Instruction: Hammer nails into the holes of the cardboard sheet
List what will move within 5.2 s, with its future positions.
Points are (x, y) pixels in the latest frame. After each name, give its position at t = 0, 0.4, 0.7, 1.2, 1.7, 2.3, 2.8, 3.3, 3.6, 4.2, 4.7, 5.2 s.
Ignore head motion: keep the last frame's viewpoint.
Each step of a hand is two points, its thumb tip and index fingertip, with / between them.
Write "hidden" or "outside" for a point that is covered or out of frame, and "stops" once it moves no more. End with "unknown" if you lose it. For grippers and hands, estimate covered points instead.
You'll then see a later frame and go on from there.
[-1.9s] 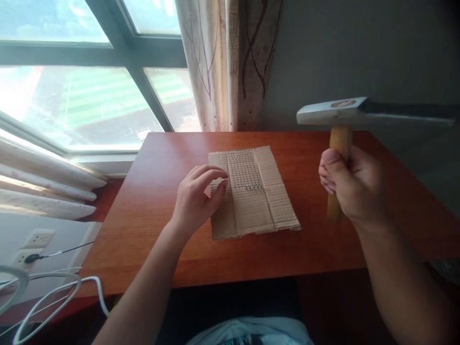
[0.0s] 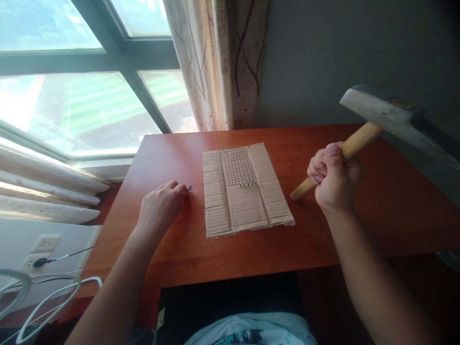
hammer with wooden handle: (354, 144) (356, 144) (356, 146) (357, 146) (359, 148) (357, 148) (357, 148) (357, 147) (353, 149) (292, 166) (272, 175) (272, 175)
small metal nail: (187, 189) (187, 189) (187, 190) (192, 191) (235, 181) (236, 182) stops
left hand: (184, 192)/(185, 193) (184, 192)/(184, 192) (185, 192)/(183, 197) (192, 192)/(190, 190) (231, 181)/(232, 182) (233, 183)/(232, 183) (232, 183)/(232, 184) (233, 184)/(233, 185) (233, 184)/(234, 185) stops
right hand: (334, 144)/(332, 170) (334, 146)/(333, 171) (334, 148)/(334, 173) (331, 149)/(333, 172) (334, 148)/(335, 172) (332, 148)/(333, 172) (333, 149)/(333, 173) (331, 148)/(334, 172) (328, 149)/(330, 172) (285, 174)/(311, 186) (271, 184)/(296, 196) (269, 183)/(292, 195)

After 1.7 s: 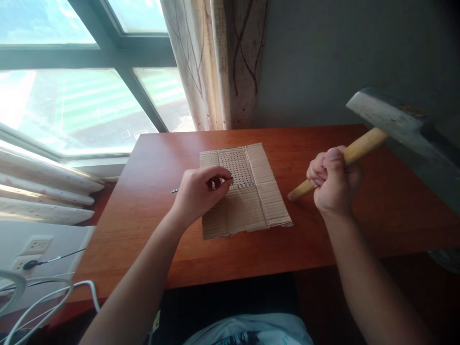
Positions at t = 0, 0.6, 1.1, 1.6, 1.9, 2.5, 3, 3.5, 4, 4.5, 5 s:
hammer with wooden handle: (357, 149) (355, 149) (355, 149) (355, 149) (351, 150) (290, 167) (270, 176) (270, 176) (272, 175) (267, 181) (265, 182)
left hand: (229, 182)/(229, 182) (231, 184)/(230, 184) (230, 183)/(230, 185) (231, 185)/(231, 186) (231, 185)/(232, 186) (231, 186)/(234, 187) (232, 186)/(235, 187) (232, 186)/(235, 188) (232, 186)/(234, 188) (232, 188)/(235, 186) (231, 191)/(233, 177)
right hand: (332, 150)/(333, 173) (331, 149)/(331, 174) (331, 150)/(331, 174) (329, 149)/(332, 173) (326, 150)/(328, 173) (283, 175)/(309, 187) (268, 185)/(294, 197) (267, 184)/(289, 197) (266, 185)/(289, 198) (266, 189)/(288, 201) (263, 189)/(281, 200)

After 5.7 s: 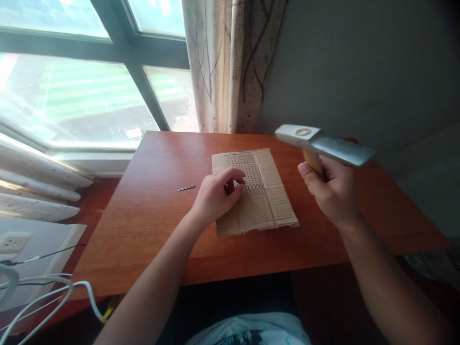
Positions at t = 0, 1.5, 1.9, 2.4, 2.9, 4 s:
hammer with wooden handle: (313, 161) (354, 155) (354, 155) (357, 155) (356, 155) (294, 166)
small metal nail: hidden (191, 188) (220, 182) (240, 183) (242, 183) (243, 185)
left hand: (239, 187)/(243, 182) (188, 192)/(185, 196) (218, 183)/(215, 180) (237, 184)/(237, 184) (238, 185)/(238, 185) (238, 187)/(241, 188)
right hand: (300, 167)/(313, 182) (341, 156)/(328, 178) (339, 156)/(330, 175) (341, 155)/(331, 174) (340, 155)/(331, 174) (286, 176)/(316, 190)

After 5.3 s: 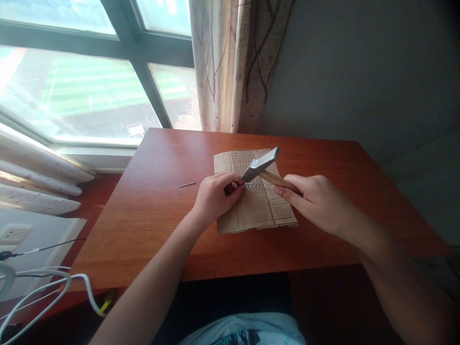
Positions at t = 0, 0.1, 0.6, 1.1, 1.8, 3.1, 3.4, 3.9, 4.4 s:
hammer with wooden handle: (277, 180) (281, 178) (273, 185) (293, 169) (352, 157) (361, 163) (361, 163) (362, 163) (312, 171)
small metal nail: (187, 185) (187, 185) (187, 185) (187, 185) (187, 185) (239, 181) (238, 182) stops
left hand: (239, 187)/(242, 186) (240, 186)/(242, 186) (238, 187)/(236, 176) (231, 178)/(230, 167) (190, 174)/(192, 172) (236, 183)/(237, 183) (235, 184)/(236, 184) (237, 186)/(238, 186) (235, 187)/(238, 188)
right hand: (275, 189)/(295, 202) (275, 187)/(296, 201) (272, 191)/(288, 204) (284, 178)/(301, 191) (335, 158)/(331, 178) (342, 161)/(335, 182) (342, 162)/(335, 183) (342, 162)/(335, 182) (300, 178)/(309, 190)

